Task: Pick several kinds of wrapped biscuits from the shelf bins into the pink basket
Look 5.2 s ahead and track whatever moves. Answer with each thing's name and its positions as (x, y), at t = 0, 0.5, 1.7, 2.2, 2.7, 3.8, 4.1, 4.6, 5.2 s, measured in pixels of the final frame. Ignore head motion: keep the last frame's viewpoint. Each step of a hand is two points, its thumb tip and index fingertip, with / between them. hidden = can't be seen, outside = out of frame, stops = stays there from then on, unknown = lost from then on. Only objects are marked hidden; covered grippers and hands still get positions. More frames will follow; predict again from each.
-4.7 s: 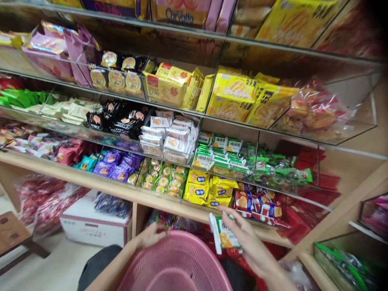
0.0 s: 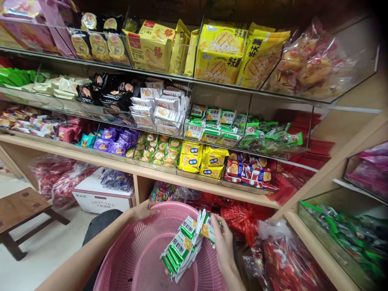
bunch of green and white biscuit packs: (209, 228) (204, 224) (197, 230) (196, 228) (190, 229) (190, 234) (189, 235) (197, 234) (198, 232)
left hand: (165, 211)/(162, 214) (151, 217)/(146, 223) (132, 240)/(134, 223) (165, 214)/(171, 219) (177, 214)/(184, 222) (180, 250)/(186, 212) (178, 252)/(183, 215) (171, 251)/(175, 217) (169, 255)/(179, 221)
right hand: (213, 217)/(212, 215) (208, 214)/(207, 213) (200, 217)/(194, 215) (199, 215)/(192, 214) (192, 215)/(185, 215) (195, 222)/(192, 219) (194, 222)/(192, 220) (201, 222)/(200, 221) (203, 221)/(201, 216)

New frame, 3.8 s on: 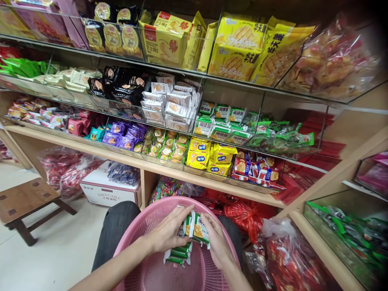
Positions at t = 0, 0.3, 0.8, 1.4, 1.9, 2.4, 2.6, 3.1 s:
bunch of green and white biscuit packs: (198, 227) (197, 228) (204, 228) (205, 226) (202, 226) (202, 232) (193, 216) (185, 211)
left hand: (188, 242)/(194, 206) (186, 244)/(192, 209) (180, 242)/(183, 211) (178, 246)/(187, 215) (192, 239)/(195, 206) (202, 248)/(211, 210) (196, 228)/(199, 196) (188, 216)/(188, 189)
right hand: (203, 217)/(199, 213) (202, 217)/(199, 214) (208, 216)/(206, 216) (211, 216)/(208, 211) (209, 219)/(207, 210) (206, 221)/(205, 211) (209, 218)/(205, 209) (204, 219)/(204, 214)

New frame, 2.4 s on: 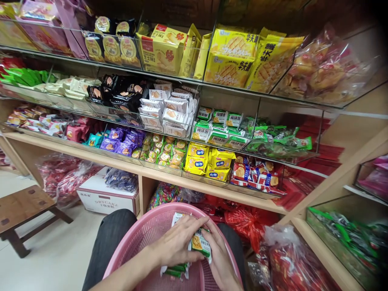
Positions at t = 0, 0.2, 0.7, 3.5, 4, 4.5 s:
pink plastic basket: (171, 263) (171, 263) (174, 267) (185, 230) (190, 229) (190, 229)
bunch of green and white biscuit packs: (201, 242) (191, 225) (183, 219) (180, 218) stops
left hand: (201, 261)/(209, 219) (194, 238)/(197, 203) (186, 225)/(186, 196) (186, 203)/(177, 208) (189, 201)/(180, 207) (187, 202)/(180, 206)

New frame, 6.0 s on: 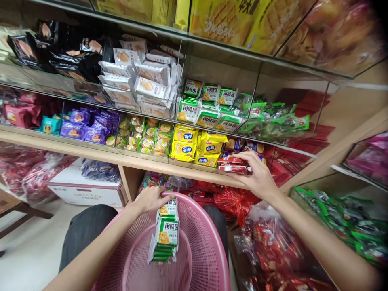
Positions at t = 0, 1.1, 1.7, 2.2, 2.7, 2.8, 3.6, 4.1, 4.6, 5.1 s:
pink plastic basket: (162, 255) (161, 262) (162, 261) (162, 260) (161, 260) (161, 260) (160, 263) (162, 253) (173, 238) (173, 232)
bunch of red and blue biscuit packs: (233, 166) (186, 248) (186, 244) (185, 240) (184, 240) (184, 239) stops
right hand: (230, 174)/(233, 157) (183, 238)/(186, 240) (181, 236)/(192, 237) (184, 237)/(188, 240) (186, 234)/(186, 233) (187, 233)/(188, 231) (188, 277)/(185, 273) (182, 273)/(179, 261) (254, 170)/(249, 168) (251, 160)/(266, 155)

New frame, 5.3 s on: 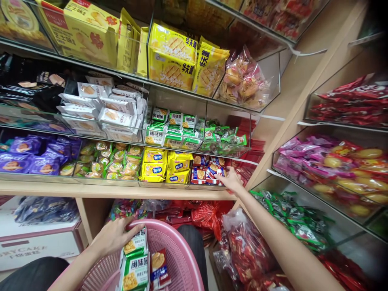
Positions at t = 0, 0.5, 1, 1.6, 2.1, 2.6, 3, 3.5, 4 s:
pink plastic basket: (145, 268) (146, 265) (144, 263) (145, 265) (144, 268) (138, 286) outside outside outside
bunch of red and blue biscuit packs: (216, 172) (216, 169) (212, 171) (212, 170) (210, 172) (217, 170) (213, 193) (163, 272) (162, 270)
left hand: (142, 223)/(137, 228) (143, 224)/(137, 226) (142, 224)/(136, 227) (142, 224)/(136, 229) (142, 225)/(136, 229) (143, 227)/(134, 231) (143, 228)/(134, 232) (142, 230)/(131, 235) (141, 231)/(133, 232)
right hand: (216, 174)/(227, 167) (215, 171)/(220, 158) (214, 165)/(213, 162) (213, 165)/(220, 166) (207, 164)/(224, 158) (216, 162)/(223, 162) (215, 188)/(214, 184) (164, 268)/(171, 244) (162, 264)/(169, 242)

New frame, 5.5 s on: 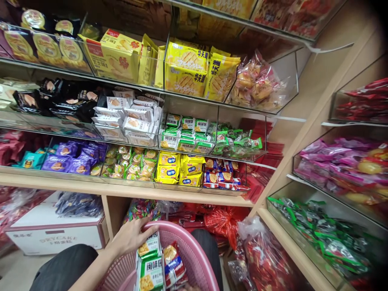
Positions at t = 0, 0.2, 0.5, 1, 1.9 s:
pink plastic basket: (159, 269) (160, 267) (161, 260) (161, 249) (162, 252)

